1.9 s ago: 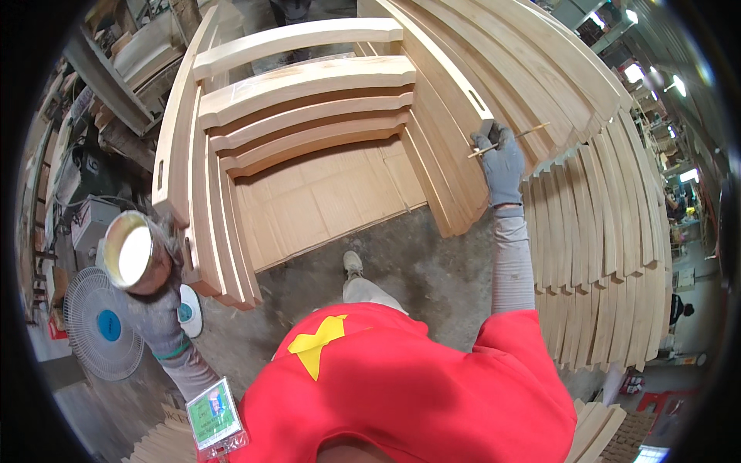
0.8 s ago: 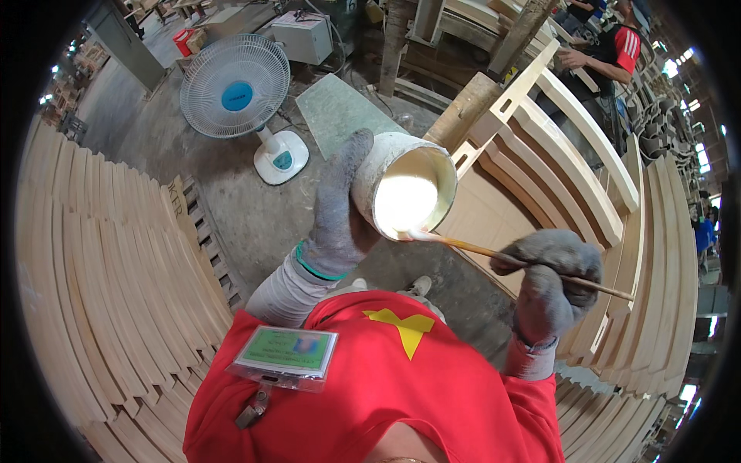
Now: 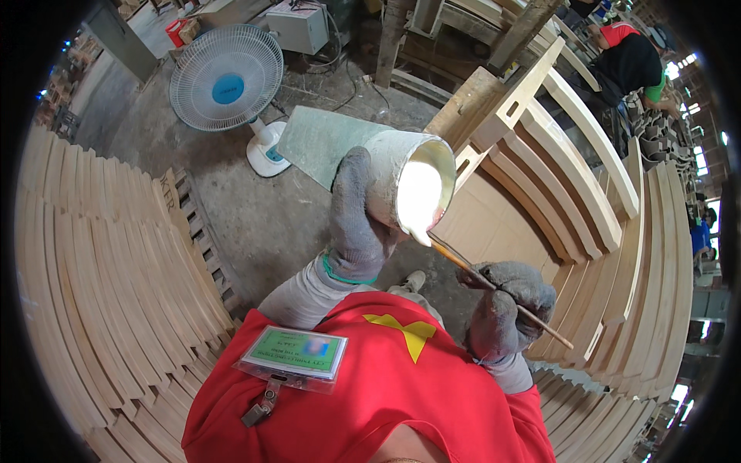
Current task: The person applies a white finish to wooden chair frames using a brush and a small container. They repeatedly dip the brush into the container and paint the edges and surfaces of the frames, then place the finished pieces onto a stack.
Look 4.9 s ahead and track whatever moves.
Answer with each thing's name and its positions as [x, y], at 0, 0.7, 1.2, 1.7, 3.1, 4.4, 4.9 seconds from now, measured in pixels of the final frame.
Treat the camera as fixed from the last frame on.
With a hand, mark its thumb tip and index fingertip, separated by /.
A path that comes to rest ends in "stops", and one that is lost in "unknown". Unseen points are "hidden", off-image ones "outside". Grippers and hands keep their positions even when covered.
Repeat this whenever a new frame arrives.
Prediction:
small round container of white finish: [410, 182] [347, 198] [333, 198] [329, 201] [300, 199] [613, 313] [598, 305]
thin wooden-handled brush: [496, 288] [519, 145] [513, 141] [497, 144] [506, 138] [613, 375] [618, 378]
left hand: [338, 163]/[398, 144] [372, 223]/[330, 170] [366, 217]/[325, 171] [362, 216]/[323, 171] [317, 214]/[292, 164] [622, 282]/[627, 278] [604, 270]/[614, 282]
right hand: [496, 298]/[495, 291] [516, 136]/[511, 142] [501, 137]/[500, 139] [477, 155]/[479, 148] [496, 144]/[496, 138] [612, 384]/[615, 379] [626, 387]/[622, 386]

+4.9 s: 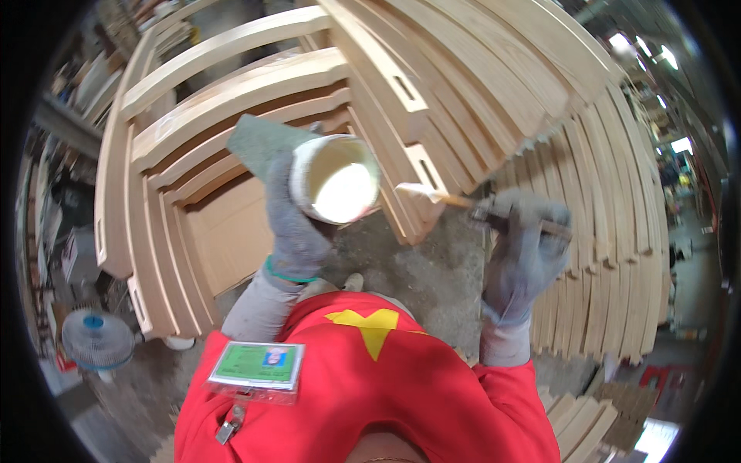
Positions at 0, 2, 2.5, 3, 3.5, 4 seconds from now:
small round container of white finish: [336, 178] [274, 179] [212, 165] [215, 176] [254, 159] [292, 160]
thin wooden-handled brush: [486, 208] [474, 141] [501, 242] [454, 222] [416, 221] [433, 198]
left hand: [276, 160]/[323, 131] [233, 165]/[267, 149] [221, 161]/[218, 138] [187, 166]/[219, 148] [227, 143]/[261, 129] [312, 161]/[312, 134]
right hand: [520, 203]/[514, 204] [456, 158]/[454, 152] [493, 253]/[491, 238] [422, 217]/[452, 198] [398, 204]/[427, 195] [392, 197]/[421, 185]

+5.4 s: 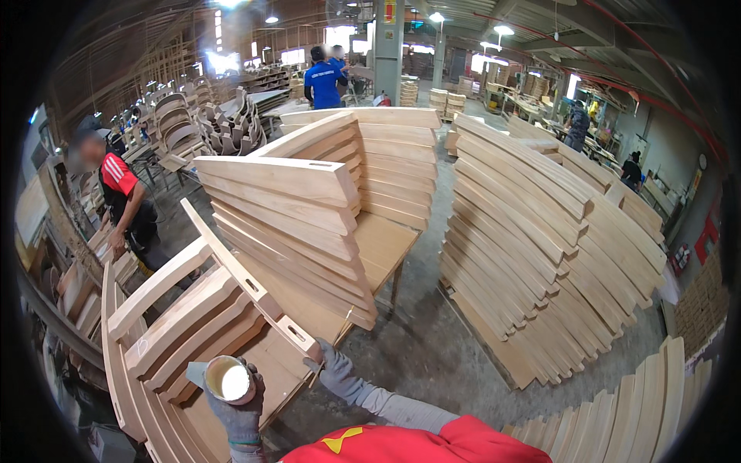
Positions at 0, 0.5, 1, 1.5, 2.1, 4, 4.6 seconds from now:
small round container of white finish: [229, 380] [227, 383] [227, 384] [230, 387] [230, 390] [195, 417] [187, 431]
left hand: [205, 376]/[224, 361] [207, 380]/[221, 365] [206, 381]/[222, 366] [205, 385]/[224, 370] [210, 384]/[225, 370] [172, 415]/[190, 402] [166, 428]/[185, 415]
right hand: [305, 360]/[319, 338] [305, 359]/[319, 337] [305, 359]/[318, 338] [304, 359]/[318, 338] [304, 359]/[318, 337] [316, 357]/[334, 338] [319, 351]/[341, 334]

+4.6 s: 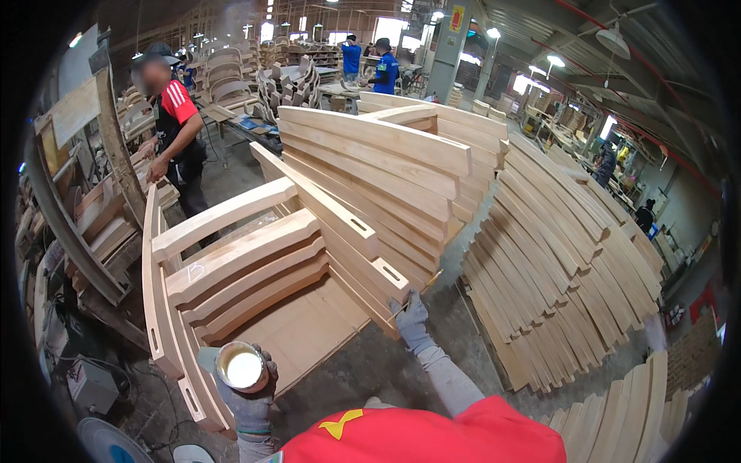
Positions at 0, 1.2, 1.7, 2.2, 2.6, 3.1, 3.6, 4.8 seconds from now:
small round container of white finish: [242, 367] [246, 389] [248, 389] [250, 385] [250, 382] [251, 383] [252, 384] [255, 388]
left hand: [216, 362]/[245, 348] [218, 381]/[248, 371] [223, 381]/[250, 369] [223, 378]/[249, 366] [223, 374]/[251, 362] [225, 376]/[253, 363] [226, 377]/[253, 365] [229, 381]/[257, 369]

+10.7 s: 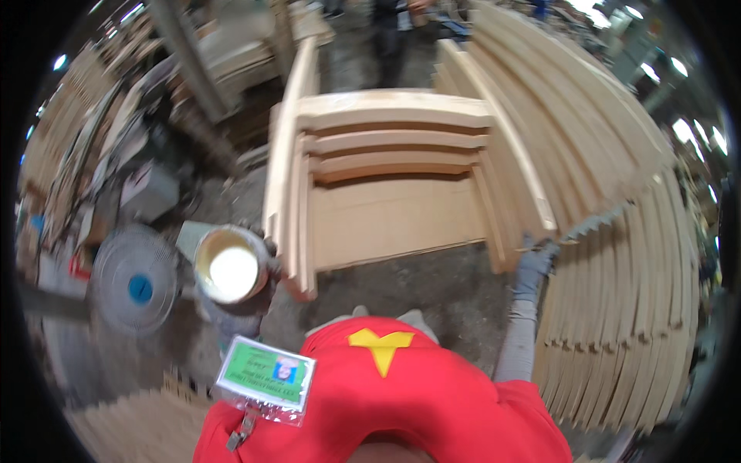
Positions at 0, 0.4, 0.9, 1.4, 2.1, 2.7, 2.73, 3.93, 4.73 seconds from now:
small round container of white finish: [230, 265] [231, 303] [216, 285] [279, 226] [382, 225] [416, 220] [421, 217] hidden [418, 217]
thin wooden-handled brush: [544, 245] [549, 249] [548, 239] [569, 214] [474, 268] [487, 282] [489, 281] [570, 225] [561, 223]
pale wooden chair frame: [394, 106] [391, 106] [397, 101] [388, 91] stops
left hand: [225, 264]/[233, 235] [250, 314]/[221, 281] [230, 285]/[209, 265] [272, 216]/[290, 190] [349, 189]/[388, 180] [372, 185]/[414, 180] [379, 182]/[418, 177] unknown
right hand: [523, 234]/[543, 234] [529, 236]/[541, 237] [530, 228]/[542, 224] [571, 212]/[567, 198] [465, 280]/[469, 267] [482, 294]/[490, 284] [480, 295]/[487, 286] [560, 218]/[561, 222] [545, 226]/[545, 220]

